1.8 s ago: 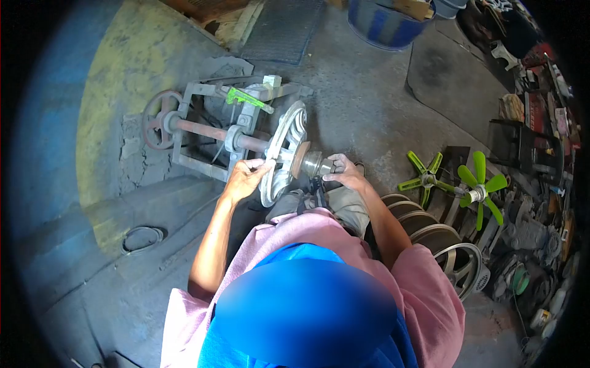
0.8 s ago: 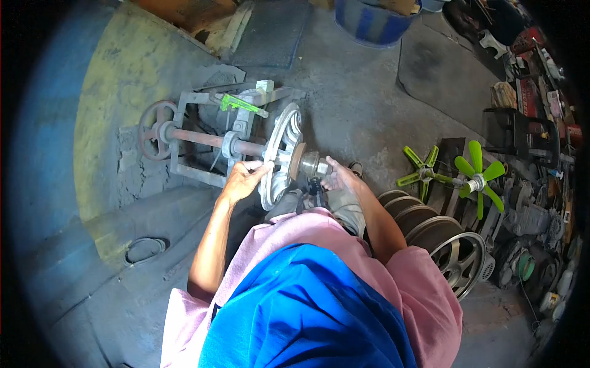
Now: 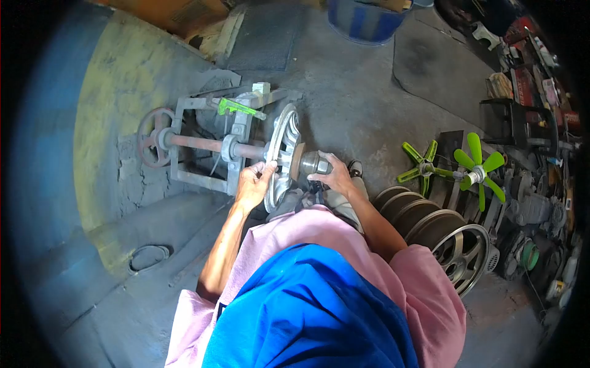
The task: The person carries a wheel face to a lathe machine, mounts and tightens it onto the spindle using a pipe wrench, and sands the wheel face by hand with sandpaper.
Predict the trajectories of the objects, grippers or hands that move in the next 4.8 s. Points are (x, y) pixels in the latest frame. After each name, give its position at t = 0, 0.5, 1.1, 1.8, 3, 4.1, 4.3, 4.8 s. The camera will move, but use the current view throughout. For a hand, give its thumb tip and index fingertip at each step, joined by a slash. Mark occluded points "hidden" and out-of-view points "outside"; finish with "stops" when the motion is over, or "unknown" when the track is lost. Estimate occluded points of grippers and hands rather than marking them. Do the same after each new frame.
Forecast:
silver spoked wheel face: (282, 156) (283, 159) (281, 158) (282, 156) (279, 157) (278, 156) (278, 153) (281, 143)
left hand: (274, 165)/(275, 172) (272, 163)/(274, 171) (273, 164)/(273, 172) (274, 164)/(274, 173) (276, 145)/(270, 154) (280, 125)/(275, 134) (276, 138)/(272, 147) (280, 126)/(276, 136)
right hand: (310, 179)/(321, 153) (313, 182)/(323, 153) (320, 162)/(328, 151) (319, 183)/(321, 177) (321, 169)/(322, 155) (321, 171)/(324, 161) (321, 180)/(322, 175) (319, 179)/(320, 168)

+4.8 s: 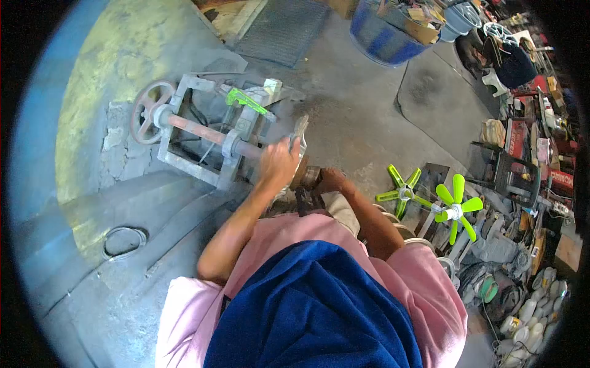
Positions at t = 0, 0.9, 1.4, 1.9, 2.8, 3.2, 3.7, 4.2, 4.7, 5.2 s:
silver spoked wheel face: (295, 156) (293, 165) (292, 159) (285, 173) (290, 163) (282, 164) (272, 173) (287, 166) (288, 177) (274, 160)
green pipe wrench: (247, 100) (247, 100) (247, 100) (247, 100) (247, 100) (247, 100) (243, 98) (246, 82) (358, 194) (316, 207)
left hand: (300, 141)/(290, 148) (292, 153)/(285, 160) (281, 178)/(275, 181) (310, 118)/(301, 121) (287, 163)/(279, 168) (281, 175)/(273, 180) (281, 181)/(271, 183) (283, 182)/(276, 182) (296, 147)/(285, 149) (301, 110)/(295, 113)
right hand: (315, 193)/(317, 181) (316, 192)/(317, 191) (315, 193)/(317, 189) (318, 184)/(325, 171) (316, 190)/(320, 180) (285, 89)/(288, 83) (255, 109)/(263, 94) (259, 102)/(276, 101) (349, 210)/(348, 218) (307, 220)/(305, 225)

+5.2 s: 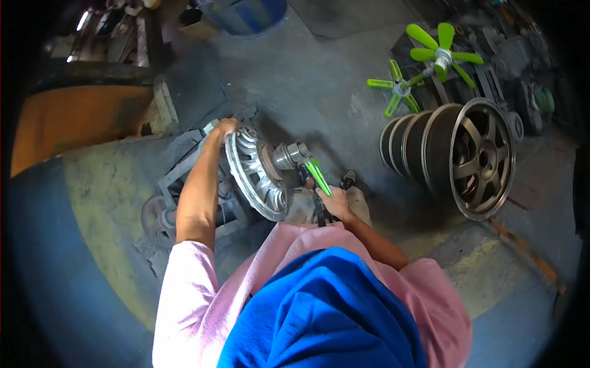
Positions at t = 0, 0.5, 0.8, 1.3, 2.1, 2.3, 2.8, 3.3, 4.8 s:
steel spindle nut: (296, 152) (296, 152) (295, 152) (292, 157) (292, 156) (292, 156) (285, 160) (288, 152) (289, 154)
green pipe wrench: (315, 173) (309, 176) (307, 177) (304, 182) (279, 144) (282, 137) (282, 155) (279, 138) (285, 145)
left hand: (234, 123)/(235, 129) (238, 122)/(241, 127) (236, 122)/(233, 128) (235, 125)/(237, 125) (239, 128)/(241, 128) (240, 128)/(243, 128) (232, 124)/(230, 136) (237, 121)/(239, 127) (247, 127)/(247, 129)
right hand: (318, 190)/(324, 194) (310, 196)/(313, 198) (306, 200)/(311, 198) (305, 211)/(308, 199) (253, 88)/(261, 100) (255, 82)/(261, 95) (255, 107)/(259, 114) (253, 89)/(258, 99) (251, 94)/(263, 109)

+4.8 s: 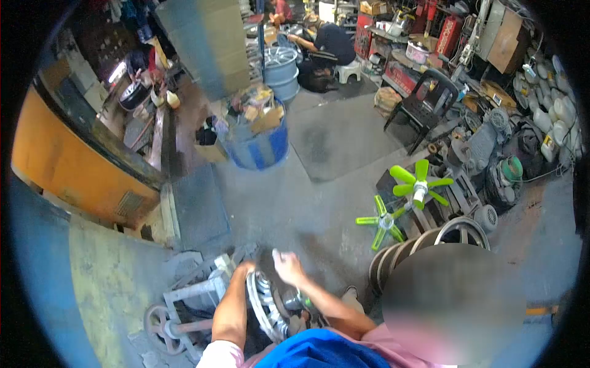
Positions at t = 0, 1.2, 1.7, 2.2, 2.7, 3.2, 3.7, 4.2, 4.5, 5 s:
silver spoked wheel face: (266, 305) hidden hidden hidden hidden hidden hidden hidden hidden (266, 275)
green pipe wrench: (299, 293) (387, 206) (345, 115) (313, 134) (327, 124) (347, 109) (346, 111) (340, 124) (339, 127) (323, 149)
left hand: (254, 265)/(253, 266) (327, 220)/(308, 207) (354, 117)/(349, 125) (323, 134)/(317, 141) (340, 125)/(332, 132) (364, 113)/(349, 117) (360, 117)/(349, 119) (350, 126)/(342, 130) (348, 129)/(343, 133) (332, 146)/(328, 155)
right hand: (273, 251)/(280, 262) (359, 173)/(368, 189) outside unknown

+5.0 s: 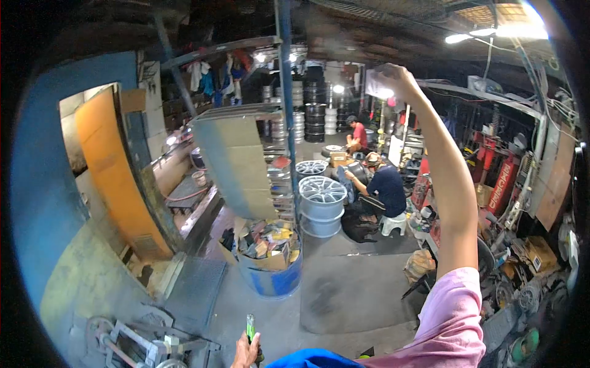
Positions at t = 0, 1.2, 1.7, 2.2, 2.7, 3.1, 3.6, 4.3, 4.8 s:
green pipe wrench: (251, 333) (265, 286) (289, 266) (331, 262) (330, 287) (305, 286) (275, 325) hidden hidden
left hand: (258, 335)/(255, 339) (270, 286)/(263, 289) (295, 265)/(287, 271) (340, 256)/(336, 265) (336, 278)/(337, 290) (310, 285)/(309, 294) (276, 322)/(272, 329) outside outside
right hand: (375, 72)/(377, 69) (322, 193)/(323, 188) (337, 173)/(329, 170) (364, 152)/(356, 155) (356, 175)/(350, 182) (308, 273)/(297, 276) (279, 319)/(273, 319) unknown

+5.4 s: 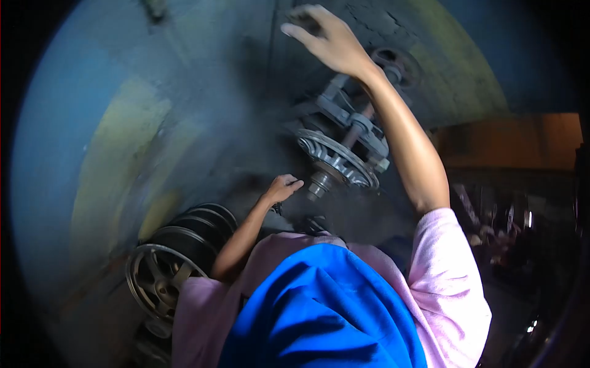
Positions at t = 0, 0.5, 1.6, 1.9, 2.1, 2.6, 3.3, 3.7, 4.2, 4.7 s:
reddish sandpaper piece: hidden hidden hidden hidden hidden hidden (437, 284) (435, 278) (389, 253) (434, 261)
reddish sandpaper piece: hidden hidden hidden hidden hidden hidden hidden hidden (421, 284) (439, 276)
left hand: (302, 184)/(297, 185) (360, 204)/(349, 206) (381, 161)/(377, 153) (373, 166)/(367, 154) (369, 163)/(363, 151) (399, 181)/(398, 174) (429, 270)/(424, 267) (435, 276)/(430, 275) (390, 252)/(387, 251) (435, 256)/(432, 258)
right hand: (291, 27)/(297, 19) (382, 252)/(380, 251) (379, 296)/(375, 297) (405, 285)/(399, 288) (418, 273)/(413, 276) (413, 290)/(414, 290) (438, 288)/(435, 288) (441, 281)/(436, 278) (416, 285)/(418, 284) (447, 271)/(442, 269)

